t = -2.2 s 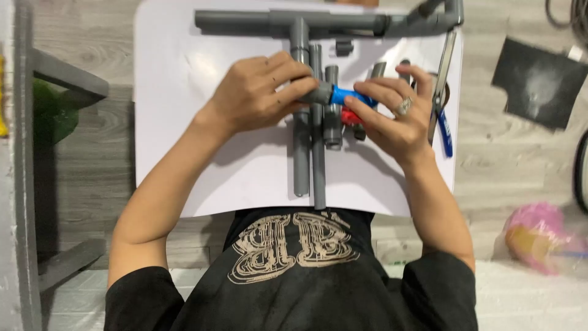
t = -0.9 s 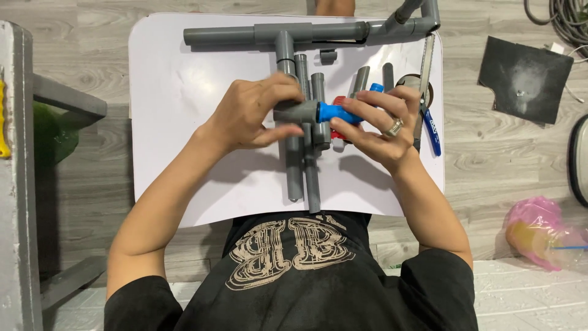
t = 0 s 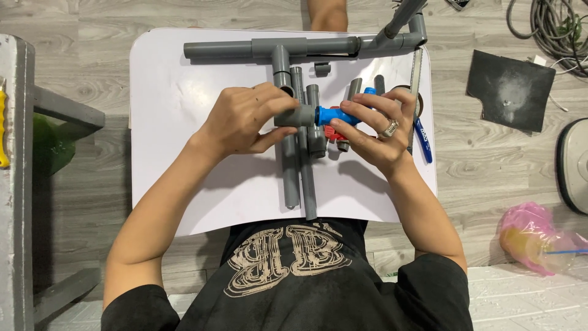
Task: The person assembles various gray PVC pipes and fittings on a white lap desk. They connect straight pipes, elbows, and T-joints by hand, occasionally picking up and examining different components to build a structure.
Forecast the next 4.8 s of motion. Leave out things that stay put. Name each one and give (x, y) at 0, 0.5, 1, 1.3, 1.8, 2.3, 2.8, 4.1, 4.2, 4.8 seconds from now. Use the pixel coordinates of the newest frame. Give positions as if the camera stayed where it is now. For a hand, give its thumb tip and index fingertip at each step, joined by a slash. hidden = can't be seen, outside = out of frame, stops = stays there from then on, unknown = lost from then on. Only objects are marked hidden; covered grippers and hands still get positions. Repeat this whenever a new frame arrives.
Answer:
blue plastic faucet with red handle: (342, 116) (339, 117) (340, 116) (339, 117) (343, 121) (328, 153) (323, 163) (367, 83) (371, 81) (392, 88)
gray threaded PVC elbow fitting: (294, 116) (291, 118) (294, 116) (295, 118) (291, 104) (305, 129) (309, 130) (355, 85) (364, 79) (364, 79)
left hand: (296, 125)/(298, 102) (295, 129)/(292, 105) (293, 119)/(295, 101) (290, 124)/(297, 107) (283, 115)/(293, 91) (291, 133)/(295, 130) (294, 141)/(301, 132) (285, 99)/(284, 80) (285, 99)/(284, 81) (289, 106)/(281, 84)
right hand: (339, 115)/(328, 122) (337, 119)/(325, 124) (341, 117)/(327, 121) (339, 120)/(327, 124) (338, 121)/(339, 99) (325, 173)/(317, 143) (324, 177)/(311, 161) (366, 100)/(366, 64) (369, 95)/(369, 60) (383, 100)/(401, 70)

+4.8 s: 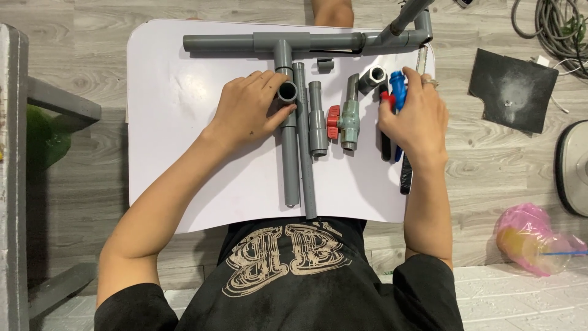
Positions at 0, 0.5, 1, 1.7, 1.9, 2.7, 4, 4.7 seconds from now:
blue plastic faucet with red handle: (397, 90) (376, 116) (381, 126) stops
large T-shaped gray PVC pipe assembly: (284, 69) (284, 69) (283, 69) (278, 61) (282, 66) (288, 63) (280, 55) (265, 60)
short gray pipe with frayed, splayed end: hidden hidden hidden (422, 4) (455, 1) (536, 36) hidden (488, 50)
plain gray PVC elbow: (423, 36) (423, 36) (423, 36) (421, 43) (443, 49) hidden hidden hidden
gray PVC elbow with pipe stubs and brown ring: (383, 39) (383, 39) (383, 39) (391, 39) (413, 41) (428, 70) (416, 73) (376, 88)
gray PVC tee with short pipes: (414, 9) (414, 9) (414, 9) (450, 7) (488, 10) (447, 134) (445, 121) (404, 166)
left hand: (294, 105)/(286, 82) (293, 107)/(285, 83) (294, 106)/(286, 83) (287, 98)/(286, 82) (292, 105)/(289, 91) (281, 112)/(283, 88) (275, 93)/(276, 66) (275, 84)/(266, 73)
right hand: (387, 102)/(406, 73) (362, 127)/(383, 103) (379, 94)/(392, 76) (401, 78)/(446, 44) (401, 71)/(451, 29) (412, 67)/(422, 61) (401, 78)/(408, 57) (375, 85)/(374, 76)

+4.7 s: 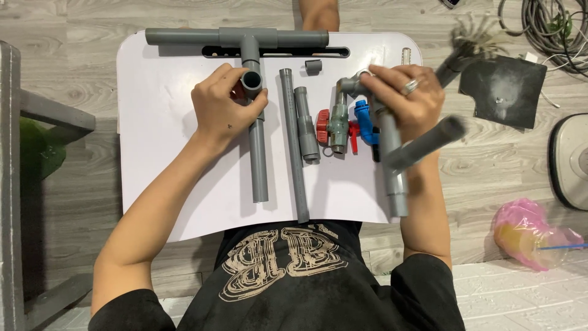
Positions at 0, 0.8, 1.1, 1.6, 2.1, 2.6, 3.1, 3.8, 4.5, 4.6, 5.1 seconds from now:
short gray pipe with frayed, splayed end: (470, 46) (396, 86) (378, 73) (372, 94) (342, 77) (329, 142) (342, 91) (332, 105) (327, 111) (324, 110) (329, 107)
plain gray PVC elbow: hidden hidden hidden (360, 120) (331, 105) (311, 114) (360, 118) (362, 116) (356, 120) stops
gray PVC elbow with pipe stubs and brown ring: (364, 87) (324, 133) (317, 129) (298, 139) (281, 107) (277, 116) (267, 103) (268, 102) (271, 105) stops
gray PVC tee with short pipes: (396, 164) (352, 197) (344, 185) (301, 196) (260, 190) (251, 183) (235, 175) (241, 176) (247, 181) stops
left hand: (263, 87)/(254, 77) (287, 138)/(303, 126) (288, 138)/(308, 123) (307, 149)/(312, 132) (293, 130)/(296, 96) (282, 121)/(290, 99) (269, 107)/(274, 90) (271, 107)/(272, 88) (275, 109)/(274, 91) stops
right hand: (363, 85)/(361, 76) (319, 131)/(308, 122) (314, 125)/(311, 106) (302, 129)/(293, 116) (314, 121)/(338, 91) (304, 123)/(304, 111) (334, 109)/(348, 90) (340, 118)/(353, 98) (331, 117)/(340, 105) (330, 117)/(339, 104) (337, 112)/(342, 103)

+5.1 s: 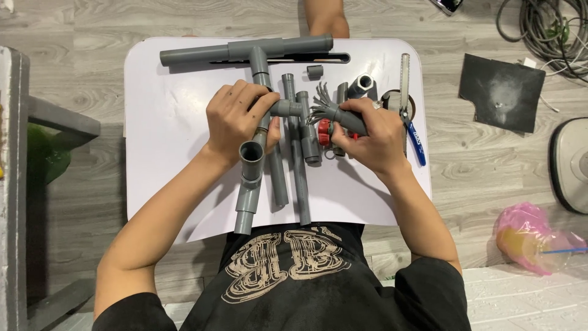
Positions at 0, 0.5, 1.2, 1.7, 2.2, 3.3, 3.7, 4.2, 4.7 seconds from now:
short gray pipe with frayed, splayed end: (330, 111) (330, 112) (332, 108) (346, 96) (345, 96) (323, 112) (309, 141) (293, 143) (293, 142)
plain gray PVC elbow: (355, 122) (355, 128) (359, 117) (370, 113) (369, 114) (358, 125) (343, 144) (331, 141) (330, 140)
gray PVC elbow with pipe stubs and brown ring: (276, 109) (276, 108) (277, 108) (283, 106) (285, 112) (289, 122) stops
gray PVC tee with short pipes: (250, 184) (249, 182) (251, 184) (269, 188) (305, 178) (311, 183) stops
left hand: (278, 113)/(279, 94) (278, 112)/(279, 95) (279, 113)/(281, 93) (268, 96)/(286, 92) (263, 111)/(286, 95) (306, 139)/(316, 124) (307, 144)/(314, 129) (299, 153)/(298, 130) (294, 152)/(290, 133)
right hand: (338, 116)/(343, 108) (336, 117)/(342, 113) (342, 113)/(345, 104) (347, 100)/(360, 92) (343, 100)/(358, 92) (338, 121)/(346, 123) (328, 147)/(324, 152) (324, 142)/(330, 140) (323, 144)/(328, 141)

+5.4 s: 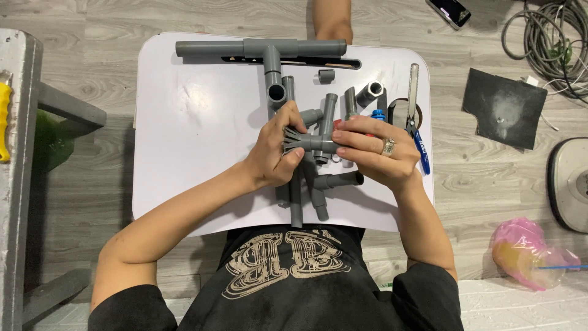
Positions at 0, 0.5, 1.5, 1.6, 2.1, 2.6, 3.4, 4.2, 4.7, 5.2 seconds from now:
short gray pipe with frayed, splayed end: (303, 141) (295, 120) (297, 94) (302, 91) (321, 107) (329, 94) stops
plain gray PVC elbow: (334, 145) (371, 117) (369, 115) (370, 114) (370, 115) (369, 116) (364, 116) (351, 125) (345, 128) (343, 130)
left hand: (302, 146)/(302, 131) (295, 130)/(288, 108) (294, 116)/(288, 87) (300, 118)/(291, 110) (310, 144)/(316, 106) (290, 135)/(313, 116) (291, 132)/(309, 129) stops
right hand: (344, 139)/(336, 152) (367, 111)/(370, 105) (370, 122)/(366, 103) (370, 124)/(366, 103) (369, 116)/(363, 101) (366, 118)/(360, 102) (353, 120)/(354, 107) (343, 130)/(342, 116) stops

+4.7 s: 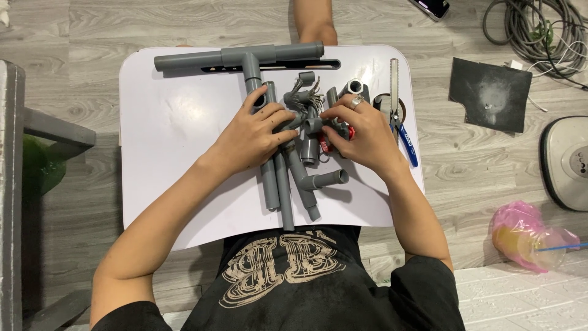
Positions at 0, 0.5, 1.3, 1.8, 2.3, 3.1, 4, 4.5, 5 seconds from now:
plain gray PVC elbow: (322, 127) (320, 129) (320, 130) (321, 131) (315, 140) stops
gray PVC elbow with pipe stubs and brown ring: (290, 126) (290, 126) (290, 126) (290, 126) (290, 126) (290, 121) (268, 97) (260, 90) (259, 92)
gray PVC tee with short pipes: (309, 184) (309, 184) (309, 184) (309, 184) (309, 184) (340, 180) (339, 147) (359, 127) (347, 116)
left hand: (277, 135)/(292, 132) (276, 135)/(293, 132) (276, 136)/(293, 131) (275, 136)/(290, 131) (274, 136)/(289, 132) (284, 125)/(295, 128) (247, 110)/(290, 105) (246, 92)/(266, 77) (260, 97)/(258, 76)
right hand: (327, 127)/(324, 119) (326, 125)/(324, 120) (326, 124)/(325, 122) (331, 121)/(326, 118) (327, 194)/(328, 167) (375, 154)/(364, 142) (348, 145)/(324, 123) (350, 136)/(345, 106) (358, 106)/(348, 98)

